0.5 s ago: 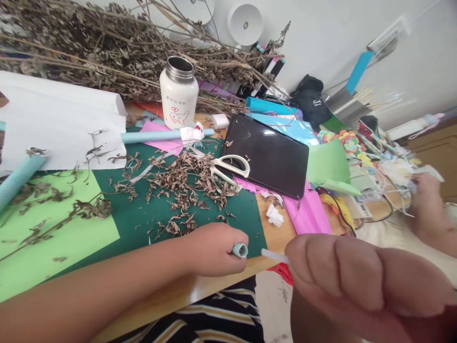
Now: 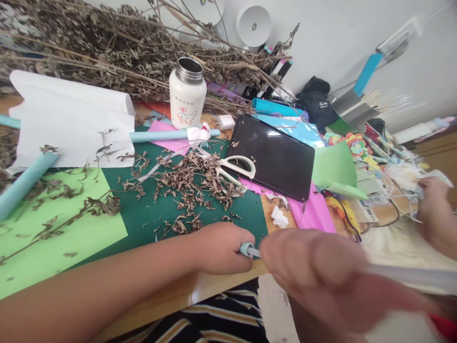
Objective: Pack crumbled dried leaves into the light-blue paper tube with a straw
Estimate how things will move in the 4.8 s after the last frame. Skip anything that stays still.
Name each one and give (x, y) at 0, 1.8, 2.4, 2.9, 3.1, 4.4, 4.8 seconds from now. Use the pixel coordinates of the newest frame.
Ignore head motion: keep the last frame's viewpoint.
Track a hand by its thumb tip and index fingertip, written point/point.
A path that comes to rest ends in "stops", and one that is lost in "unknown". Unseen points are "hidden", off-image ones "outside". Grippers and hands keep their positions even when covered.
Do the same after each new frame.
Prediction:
translucent plastic straw: (382, 272) (336, 270) (387, 248) (380, 281) (360, 263) hidden hidden
left hand: (245, 261)/(240, 263) (249, 264)/(244, 266) (244, 260)/(236, 261) (245, 264)/(239, 266) (246, 266)/(242, 269) (247, 267)/(237, 264) (240, 261)/(231, 260)

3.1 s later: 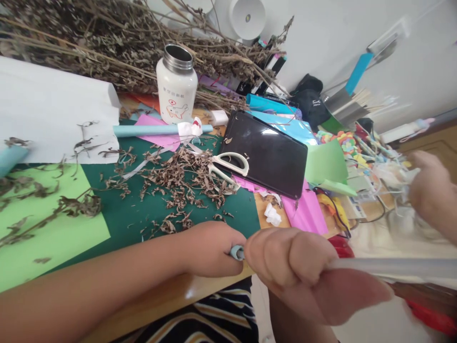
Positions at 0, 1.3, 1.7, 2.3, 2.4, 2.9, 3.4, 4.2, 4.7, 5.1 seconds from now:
light-blue paper tube: (236, 252) (235, 255) (228, 249) (150, 182) (132, 179) (79, 170) (139, 214) (126, 198) (123, 192) (162, 223)
translucent plastic straw: (357, 266) hidden hidden (229, 200) (223, 202) (242, 210) stops
pinch of crumbled dried leaves: hidden hidden hidden hidden hidden hidden hidden (165, 204) (182, 187) (165, 215)
left hand: (238, 266)/(234, 269) (238, 267)/(228, 265) (231, 261)/(222, 260) unknown

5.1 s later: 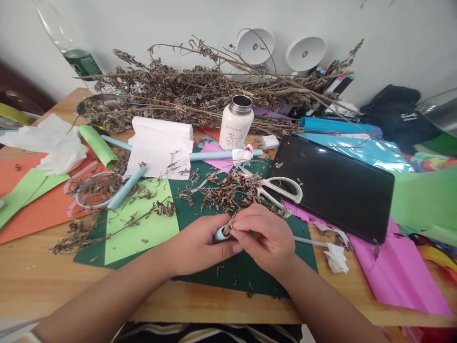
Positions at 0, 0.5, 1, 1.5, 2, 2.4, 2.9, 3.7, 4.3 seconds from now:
pinch of crumbled dried leaves: (229, 228) (224, 236) (227, 237) (226, 225) (225, 228) (226, 233) (225, 229) (224, 225) hidden
left hand: (240, 245)/(232, 243) (228, 241)/(226, 242) (223, 241)/(227, 230) (218, 232)/(221, 223) (217, 232)/(222, 224) (216, 232)/(221, 225) (217, 236)/(221, 236) (214, 225)/(217, 218) (222, 235)/(227, 223)
right hand: (236, 230)/(235, 231) (230, 236)/(223, 238) (232, 251)/(226, 242) (233, 237)/(234, 225) (231, 229)/(228, 231) (231, 232)/(224, 234) (232, 236)/(238, 228) (228, 226)/(227, 228) (229, 236)/(239, 222)

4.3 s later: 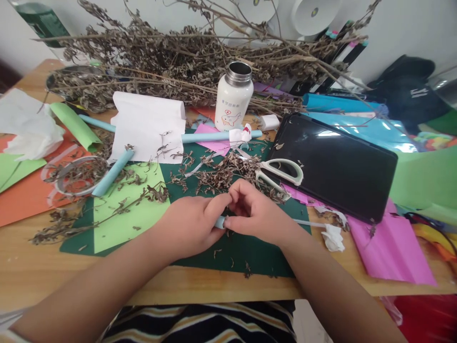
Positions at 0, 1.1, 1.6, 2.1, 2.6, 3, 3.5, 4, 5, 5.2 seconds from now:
light-blue paper tube: (220, 222) (212, 218) (217, 223) (216, 224) (213, 223) (213, 216) (215, 219) (208, 213) (217, 228) (213, 222)
pinch of crumbled dried leaves: hidden (241, 210) (223, 223) (221, 226) (220, 226) (217, 221) (218, 216) hidden hidden (218, 223)
left hand: (218, 220)/(223, 207) (223, 219)/(219, 222) (229, 232)/(235, 228) (217, 229)/(224, 226) (217, 227)/(213, 228) (209, 215)/(207, 217) (213, 216)/(211, 216) (209, 213)/(205, 218) (212, 222)/(212, 224) (211, 220)/(211, 221)
right hand: (225, 221)/(236, 206) (237, 214)/(235, 213) (227, 230)/(227, 228) (227, 223)/(222, 225) (226, 227)/(215, 228) (216, 230)/(217, 221) (218, 217)/(219, 214) (224, 221)/(208, 216) (225, 224)/(246, 222) (228, 223)/(234, 221)

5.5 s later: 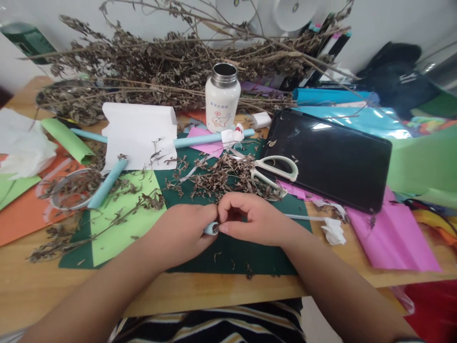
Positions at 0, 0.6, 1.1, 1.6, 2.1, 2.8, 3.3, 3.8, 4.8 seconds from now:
light-blue paper tube: (211, 229) (214, 231) (207, 227) (209, 232) (213, 229) (194, 199) (196, 203) (211, 219) (192, 199)
left hand: (212, 226)/(211, 229) (211, 229)/(210, 229) (204, 226)/(203, 229) (204, 227)/(204, 230) (208, 222)/(207, 224) (201, 197)/(194, 200) (209, 204)/(203, 203) (225, 226)/(231, 196) (214, 201)/(213, 202)
right hand: (222, 229)/(226, 226) (222, 233)/(230, 221) (216, 229)/(226, 224) (218, 230)/(228, 224) (225, 223)/(230, 219) (223, 211)/(216, 204) (225, 202)/(221, 206) (219, 210)/(220, 206) (219, 211)/(214, 204)

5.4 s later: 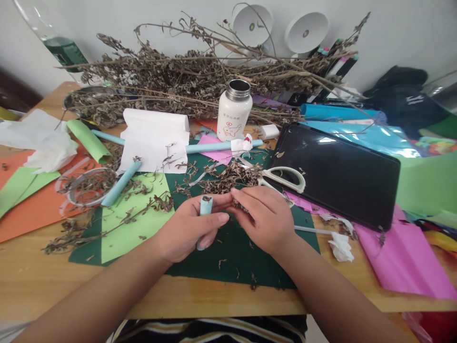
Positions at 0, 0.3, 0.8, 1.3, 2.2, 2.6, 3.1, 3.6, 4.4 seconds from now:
light-blue paper tube: (205, 214) (214, 216) (219, 223) (219, 222) (222, 229) (218, 225) (219, 227) (224, 233) (220, 225)
pinch of crumbled dried leaves: (236, 202) (241, 203) (226, 220) (223, 221) (225, 225) (225, 224) (226, 227) (228, 232) (226, 224)
left hand: (229, 216)/(236, 200) (229, 219)/(237, 206) (218, 224)/(220, 228) (212, 222)/(214, 227) (213, 227)/(211, 232) (213, 223)/(208, 230) (216, 226)/(213, 233) (216, 230)/(213, 237) (221, 225)/(216, 233)
right hand: (234, 208)/(231, 194) (246, 204)/(239, 202) (228, 225)/(230, 226) (228, 226)/(222, 225) (226, 227)/(233, 221) (233, 221)/(226, 219) (228, 228)/(230, 222) (230, 232)/(252, 224) (229, 226)/(229, 230)

